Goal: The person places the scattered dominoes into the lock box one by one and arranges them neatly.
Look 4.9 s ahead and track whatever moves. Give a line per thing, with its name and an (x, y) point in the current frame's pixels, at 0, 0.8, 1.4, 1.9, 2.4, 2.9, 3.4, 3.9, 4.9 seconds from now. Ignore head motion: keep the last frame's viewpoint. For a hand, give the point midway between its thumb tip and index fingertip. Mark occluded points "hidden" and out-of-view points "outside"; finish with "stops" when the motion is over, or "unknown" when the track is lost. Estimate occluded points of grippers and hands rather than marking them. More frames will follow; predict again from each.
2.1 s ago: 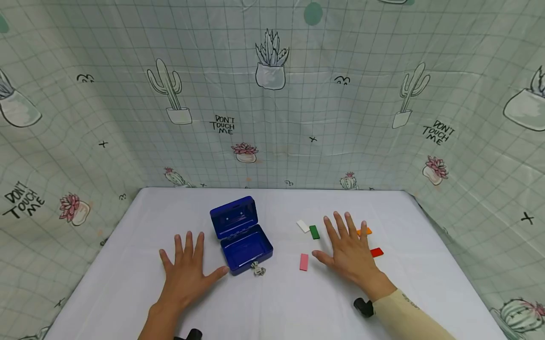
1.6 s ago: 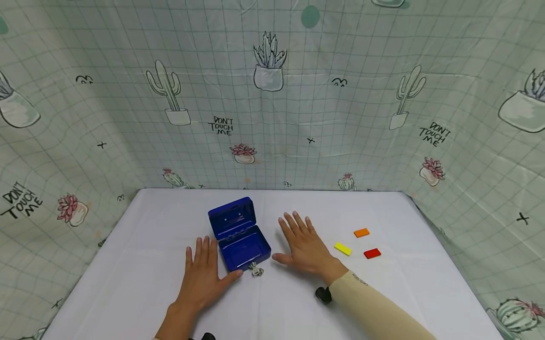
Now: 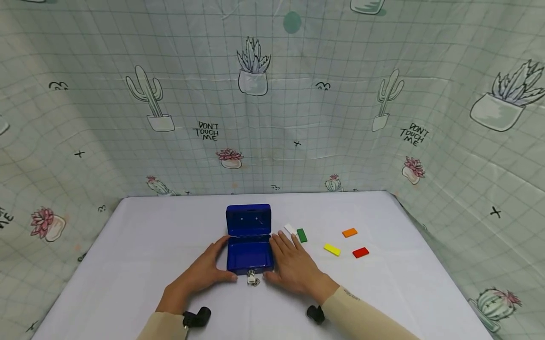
blue metal lock box: (250, 243) (247, 245) (231, 239) stops
pink domino: (292, 265) (292, 265) (292, 265) (293, 266) (291, 263) (279, 248) (242, 251) (236, 255) (233, 256)
right hand: (270, 253) (272, 255) (295, 261) (295, 264) (295, 261) (283, 247) (248, 249) (241, 252) (239, 254)

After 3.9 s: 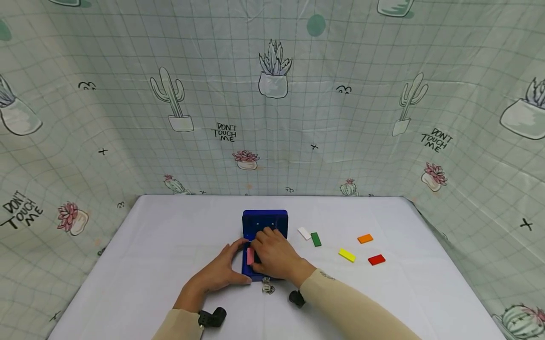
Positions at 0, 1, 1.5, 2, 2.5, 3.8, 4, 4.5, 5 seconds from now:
right hand: (255, 253) (253, 255) (253, 256) (252, 254) (269, 251) (309, 236) stops

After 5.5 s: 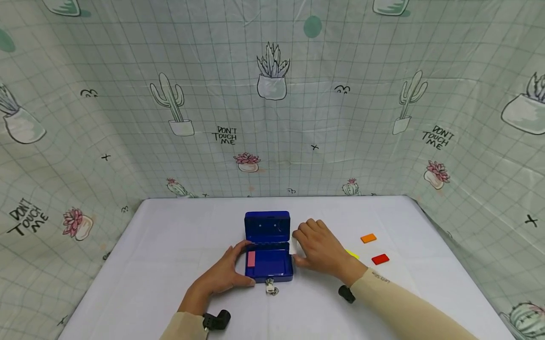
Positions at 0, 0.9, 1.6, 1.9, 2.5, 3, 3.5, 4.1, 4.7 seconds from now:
white domino: (293, 246) (262, 255) (261, 257) stops
right hand: (296, 244) (265, 255) (264, 257) (263, 258) (262, 258) (266, 253) (302, 238) (320, 237) (323, 242)

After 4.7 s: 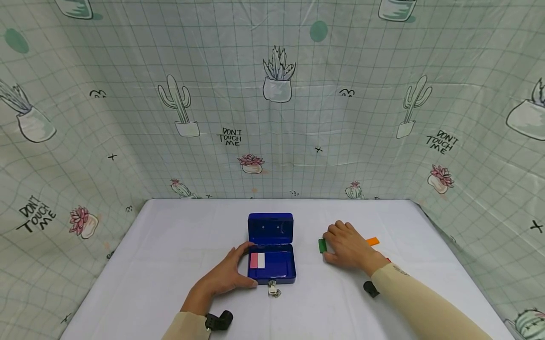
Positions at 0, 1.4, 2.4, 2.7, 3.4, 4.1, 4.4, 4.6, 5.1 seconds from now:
green domino: (323, 246) (316, 241) (285, 251) (274, 254) (269, 258) stops
right hand: (326, 244) (321, 240) (289, 250) (280, 253) (275, 258) (273, 259) (273, 260) (273, 260) (277, 255)

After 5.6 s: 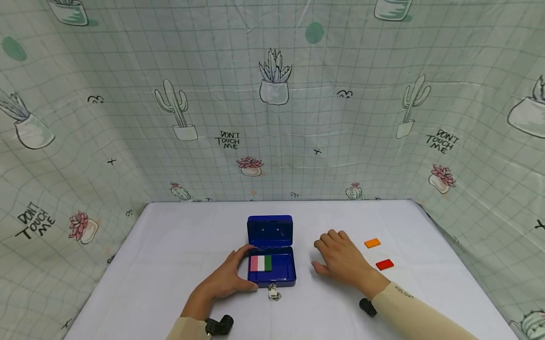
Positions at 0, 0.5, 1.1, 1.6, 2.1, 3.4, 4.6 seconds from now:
yellow domino: (352, 259) (349, 258) (351, 262) (351, 262) (352, 261) (323, 253) (276, 260)
right hand: (316, 253) (348, 259) (358, 272) (352, 259) (353, 260) (326, 252) (280, 259)

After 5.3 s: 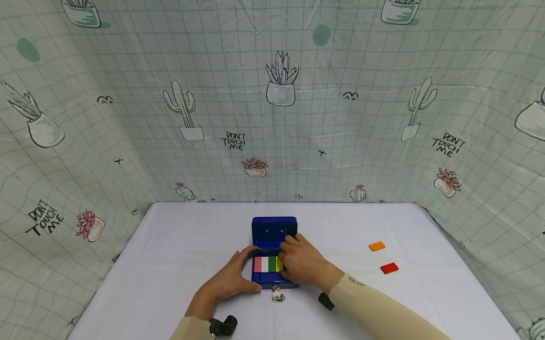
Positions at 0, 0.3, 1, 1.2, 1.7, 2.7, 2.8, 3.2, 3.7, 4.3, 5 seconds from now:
red domino: (389, 268) (389, 268) (389, 268) (389, 268) (389, 268) (388, 268) (388, 268) (386, 268) (386, 268) (374, 262) (341, 254)
right hand: (283, 263) (282, 263) (283, 260) (288, 257) (324, 249) (389, 265) (387, 265) (384, 266) (387, 267) (376, 260) (346, 253)

